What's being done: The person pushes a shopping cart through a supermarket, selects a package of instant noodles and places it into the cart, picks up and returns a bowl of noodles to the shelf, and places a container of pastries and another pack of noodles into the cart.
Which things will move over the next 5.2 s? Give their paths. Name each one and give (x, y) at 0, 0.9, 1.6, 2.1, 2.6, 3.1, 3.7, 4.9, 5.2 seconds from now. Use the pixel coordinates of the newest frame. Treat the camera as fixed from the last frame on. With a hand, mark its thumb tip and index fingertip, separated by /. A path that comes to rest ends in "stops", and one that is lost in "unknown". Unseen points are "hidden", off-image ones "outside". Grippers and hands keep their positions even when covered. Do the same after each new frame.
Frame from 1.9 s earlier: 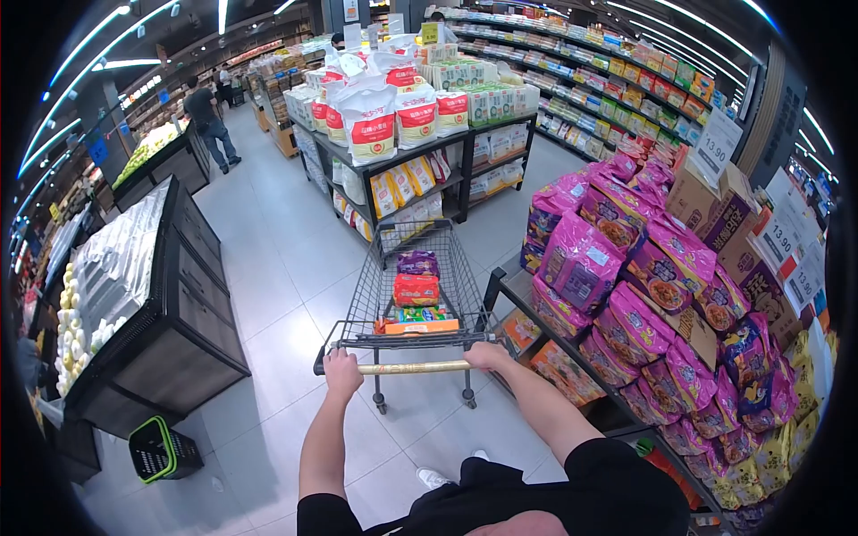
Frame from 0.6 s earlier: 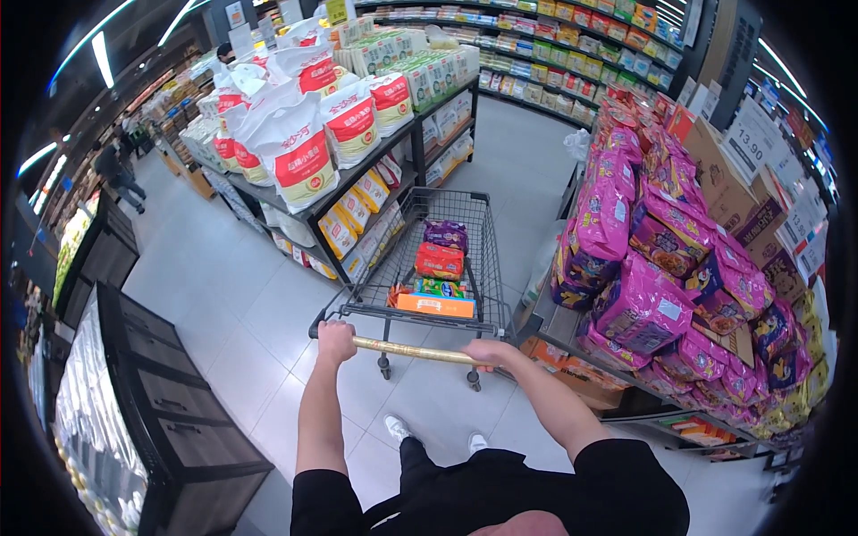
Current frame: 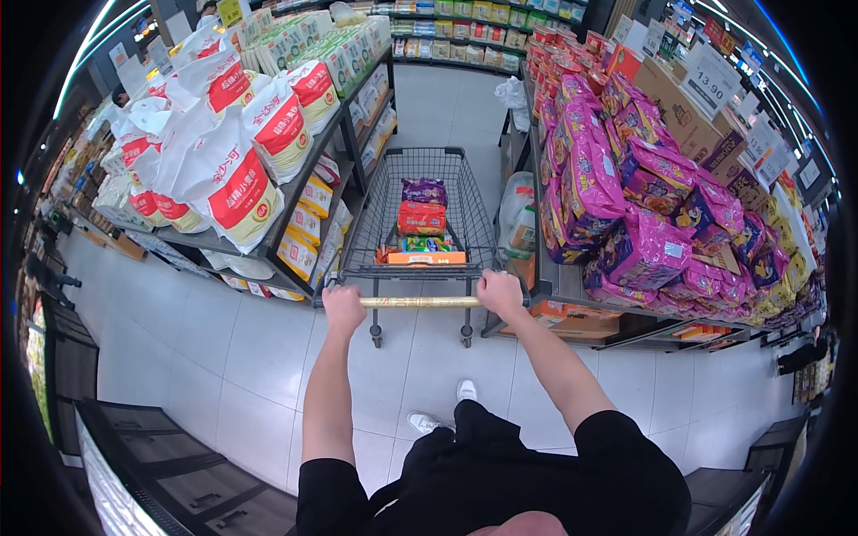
wire shopping cart: (421, 230) (423, 197) (424, 189) (429, 173) (432, 162) stops
pink-purple instant noodle multipack: (590, 185) (590, 185) (590, 185) (590, 185) (590, 185) (590, 185) (593, 196) (536, 157) (531, 169)
left hand: (355, 304)/(358, 301) (342, 245)/(345, 243) (348, 223)/(344, 218) (404, 200)/(398, 202) (428, 190)/(417, 199) (434, 192)/(433, 199) (457, 197)/(453, 202) (500, 156)/(522, 167) (499, 171)/(522, 182)
right hand: (482, 280)/(487, 282) (458, 231)/(462, 234) (451, 214)/(456, 219) (459, 196)/(463, 201) (460, 184)/(463, 192) (474, 167)/(476, 172) (601, 197)/(612, 187) (574, 110)/(575, 106) (567, 133)/(571, 136)

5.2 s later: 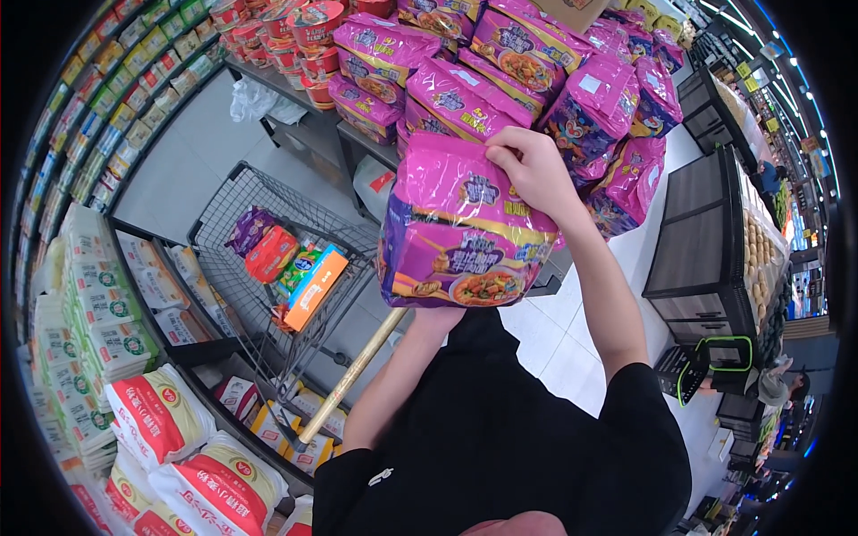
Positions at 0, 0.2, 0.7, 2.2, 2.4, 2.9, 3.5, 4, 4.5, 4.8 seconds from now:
pink-purple instant noodle multipack: (465, 228) (465, 227) (462, 221) (477, 214) (453, 218) (432, 231) (396, 245) (351, 265) (308, 246) (311, 258)
left hand: (420, 257)/(455, 240) (417, 264)/(455, 245) (413, 264)/(444, 241) (450, 287)/(454, 263) (393, 260)/(434, 239) (368, 271)/(423, 244) (348, 287)/(390, 251) (333, 293)/(364, 265) (301, 305)/(328, 275) (400, 316)/(397, 306)
right hand: (491, 153)/(493, 147) (477, 152)/(477, 147) (481, 152)/(481, 148) (500, 124)/(497, 133) (469, 141)/(472, 151) (431, 158)/(436, 167) (386, 185)/(404, 184) (333, 212)/(355, 202) (294, 218)/(301, 207) (313, 210)/(320, 198)

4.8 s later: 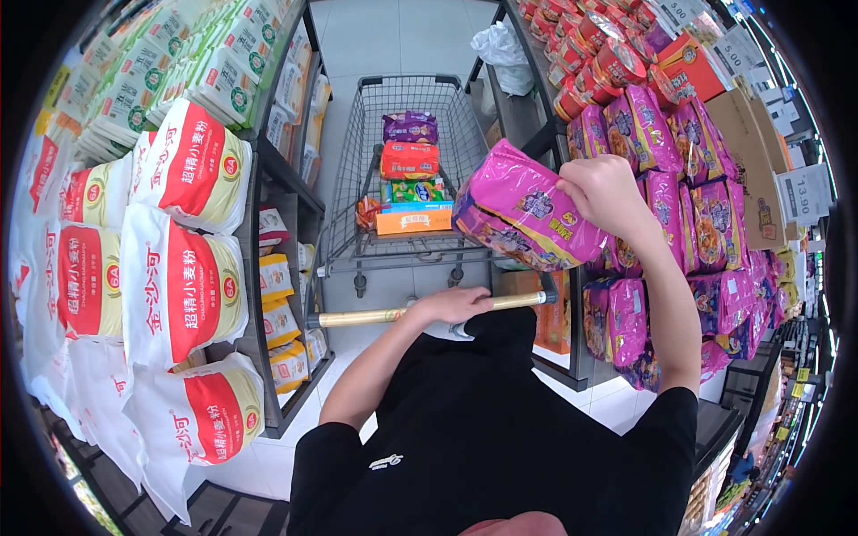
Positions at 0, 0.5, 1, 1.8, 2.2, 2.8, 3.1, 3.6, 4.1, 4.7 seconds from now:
wire shopping cart: (412, 185) (414, 194) (412, 200) (412, 196) (412, 196) (412, 196) (412, 196) (420, 197) (423, 201) (416, 212)
pink-purple instant noodle multipack: (530, 210) (534, 216) (492, 206) (421, 190) (420, 201) (414, 189) stops
left hand: (492, 305)/(484, 296) (494, 326)/(491, 314) (486, 331)/(487, 322) (436, 215)/(443, 212) (428, 220)/(435, 215) (420, 211)/(422, 210) (421, 199)/(427, 208) (475, 230)/(472, 236) (433, 268)/(435, 269) (390, 342)/(379, 322)
right hand: (562, 185)/(574, 185) (563, 197)/(573, 198) (516, 195)/(525, 192) (440, 199)/(439, 195) (428, 210)/(426, 206) (433, 203)/(427, 196) (465, 224)/(461, 218) (495, 312)/(502, 316) (487, 314)/(495, 322) (487, 330)/(489, 319)

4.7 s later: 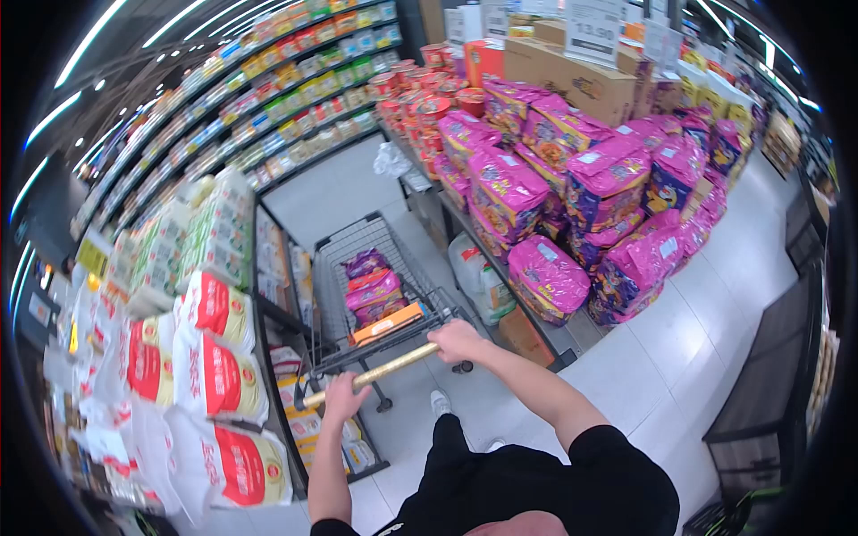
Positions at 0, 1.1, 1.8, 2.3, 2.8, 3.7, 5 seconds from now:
wire shopping cart: (375, 301) (368, 284) (360, 237) (355, 218) (349, 199) (342, 171) (352, 151)
left hand: (370, 389)/(358, 378) (344, 361)/(342, 360) (324, 304)/(323, 303) (319, 281)/(316, 281) (314, 256)/(311, 255) (304, 217)/(304, 216) (376, 131)/(375, 134)
right hand: (443, 352)/(442, 344) (442, 316)/(440, 315) (411, 268)/(412, 266) (400, 247)/(401, 245) (386, 221)/(386, 219) (370, 189)/(372, 187) (410, 141)/(414, 134)

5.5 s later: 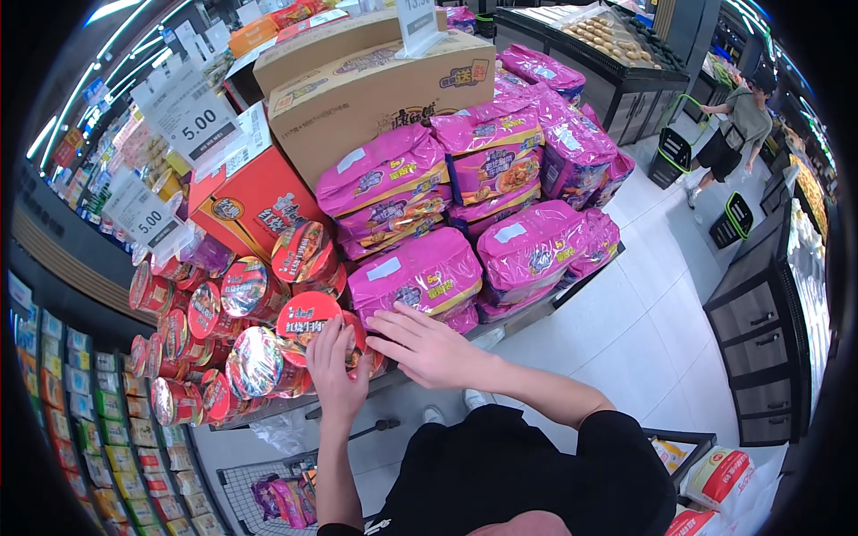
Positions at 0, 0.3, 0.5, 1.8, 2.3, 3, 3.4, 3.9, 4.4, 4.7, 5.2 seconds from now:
red instant noodle bowl: (314, 328) (315, 329) (317, 329) (324, 327) (353, 384) (361, 379) (421, 386) (515, 410) (564, 417) (596, 409) (604, 386)
left hand: (364, 358)/(349, 328) (334, 373)/(316, 352) (325, 379)/(286, 351) (290, 409)/(271, 381) (301, 402)/(340, 367) (306, 421)/(345, 375) (396, 421)/(401, 388) (487, 440)/(480, 410) (518, 466)/(525, 433) (570, 458)/(534, 409) (582, 435)/(554, 397)
right hand: (400, 365)/(374, 341) (369, 365)/(344, 339) (360, 366)/(337, 332) (333, 390)/(320, 334) (362, 450)/(336, 405) (364, 461)/(393, 374) (415, 450)/(468, 386) (511, 464)/(582, 409) (565, 480)/(622, 397) (641, 445)/(614, 375) unknown

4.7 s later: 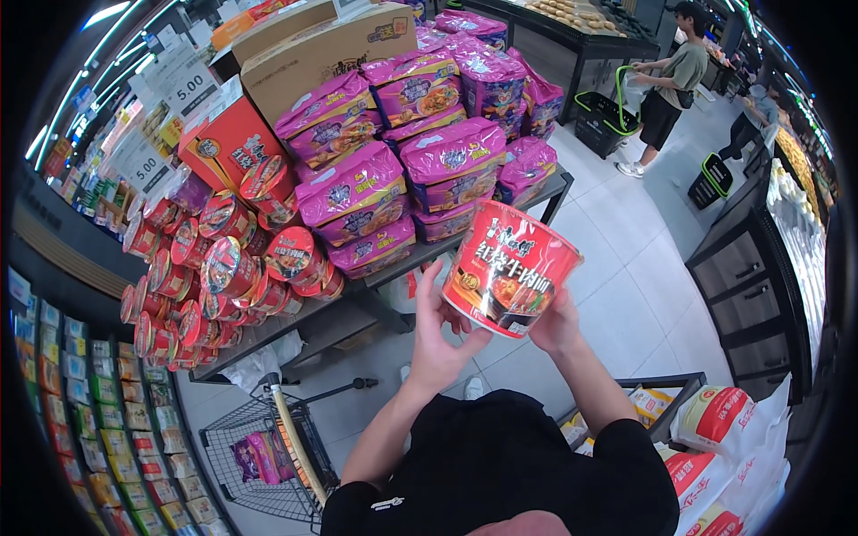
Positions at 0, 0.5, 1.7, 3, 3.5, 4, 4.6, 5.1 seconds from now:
red instant noodle bowl: (509, 269) (518, 250) (495, 270) (319, 265) (286, 248) stops
left hand: (487, 323)/(439, 266) (499, 299)/(457, 251) (467, 334)/(474, 309) (314, 305)/(326, 291) (297, 287)/(312, 278) (299, 286)/(315, 286) (293, 282)/(312, 290) (292, 281)/(312, 288)

